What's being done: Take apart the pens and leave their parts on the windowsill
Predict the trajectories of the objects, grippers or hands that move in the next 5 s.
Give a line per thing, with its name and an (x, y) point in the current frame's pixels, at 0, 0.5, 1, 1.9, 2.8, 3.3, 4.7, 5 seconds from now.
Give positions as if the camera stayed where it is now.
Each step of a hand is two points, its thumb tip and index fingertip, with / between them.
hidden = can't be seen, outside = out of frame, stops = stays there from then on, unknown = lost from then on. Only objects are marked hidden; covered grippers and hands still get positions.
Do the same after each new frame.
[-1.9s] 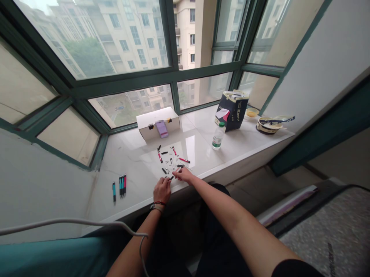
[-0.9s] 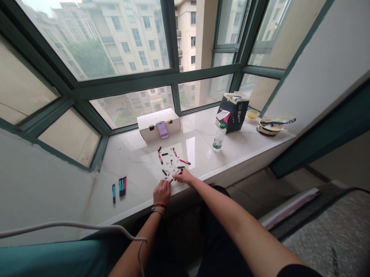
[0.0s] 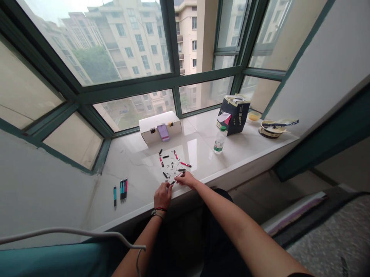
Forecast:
left hand: (171, 185)/(170, 185) (172, 185)/(170, 185) (172, 186)/(170, 185) (171, 186)/(170, 185) (170, 185)/(171, 185) (171, 185)/(171, 184) (164, 184)/(165, 184) (164, 183)/(166, 185)
right hand: (173, 178)/(177, 179) (174, 177)/(177, 179) (174, 177)/(177, 179) (175, 176)/(178, 178) (175, 175)/(178, 178) (175, 175)/(178, 178) (185, 167)/(180, 171) (180, 170)/(179, 172)

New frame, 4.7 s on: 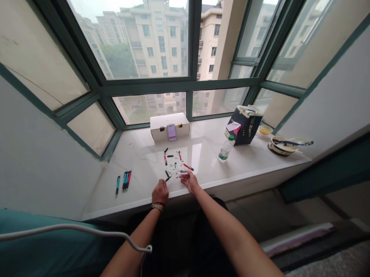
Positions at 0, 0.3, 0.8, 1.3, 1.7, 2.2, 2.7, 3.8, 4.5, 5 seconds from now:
black pen grip section: (167, 179) (168, 180) (169, 179) (169, 179) (170, 179) (170, 180) (169, 180) (163, 178) (162, 163) (169, 161)
left hand: (164, 182)/(166, 183) (165, 182)/(166, 184) (166, 182)/(167, 185) (165, 183)/(167, 185) (165, 183)/(167, 184) (166, 183)/(167, 184) (166, 183)/(168, 184) (162, 181)/(161, 180) (162, 164)/(161, 164) (171, 164)/(171, 162)
right hand: (187, 170)/(182, 173) (182, 172)/(181, 174) (182, 166)/(179, 167) (177, 170)/(176, 173) (178, 170)/(181, 171) (188, 163)/(189, 163) (185, 169)/(185, 166) (206, 173)/(206, 168) stops

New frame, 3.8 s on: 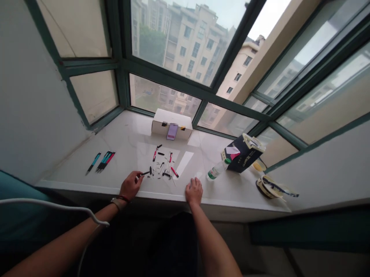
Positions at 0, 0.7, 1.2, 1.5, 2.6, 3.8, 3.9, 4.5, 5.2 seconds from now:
black pen grip section: (145, 173) (151, 158) (158, 158) (163, 160) stops
red pen (barrel): (110, 158) (110, 158) (110, 158) (110, 158) (125, 160) (156, 180) (156, 179) (159, 183) (158, 182)
left hand: (143, 176)/(143, 175) (150, 159)/(149, 158) (159, 162)/(160, 161) (147, 160)/(149, 159) (124, 165)/(120, 166) (148, 181)/(153, 181) (148, 181)/(153, 180) (150, 183)/(155, 182) (151, 181)/(152, 184)
right hand: (190, 185)/(192, 180) (190, 185)/(192, 179) (190, 185)/(192, 179) (191, 185)/(192, 179) (191, 185)/(192, 180) (163, 178)/(163, 188) (163, 178)/(163, 189) (165, 177)/(163, 188) (170, 177)/(166, 186)

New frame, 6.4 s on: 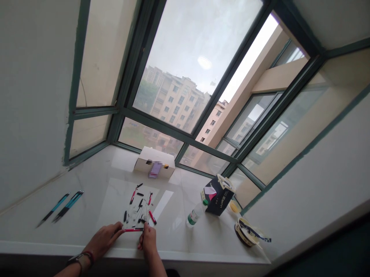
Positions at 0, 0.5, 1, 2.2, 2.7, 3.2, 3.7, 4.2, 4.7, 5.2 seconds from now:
left hand: (123, 229)/(122, 231) (124, 230)/(122, 230) (123, 225)/(117, 236) (122, 219)/(120, 222) (129, 234)/(127, 230) (126, 235)/(122, 234) (123, 238)/(112, 248) (127, 229)/(120, 239) (126, 230)/(120, 233) (124, 235)/(121, 233)

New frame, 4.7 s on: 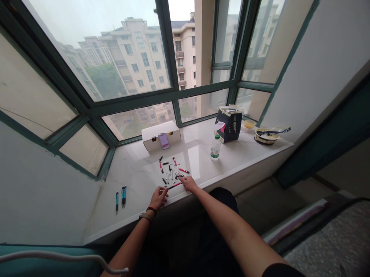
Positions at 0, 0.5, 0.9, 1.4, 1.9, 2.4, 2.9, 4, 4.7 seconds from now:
left hand: (169, 189)/(167, 192) (169, 191)/(168, 192) (167, 190)/(167, 193) (168, 191)/(168, 192) (165, 187)/(168, 194) (165, 188)/(166, 192) (158, 179)/(158, 181) (172, 188)/(171, 188) (171, 190)/(172, 189)

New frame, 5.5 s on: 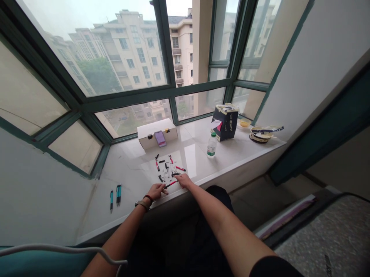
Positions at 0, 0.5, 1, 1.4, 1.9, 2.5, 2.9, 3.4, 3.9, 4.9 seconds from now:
black pen grip section with tip: hidden hidden hidden hidden hidden hidden (164, 186) (146, 192) (150, 177) (153, 175)
left hand: (167, 183)/(167, 190) (170, 187)/(167, 188) (170, 189)/(165, 188) (169, 185)/(167, 188) (169, 184)/(167, 192) (168, 186)/(166, 190) (163, 183)/(164, 192) (146, 189)/(145, 192) (149, 175)/(148, 178) (153, 176)/(150, 175)

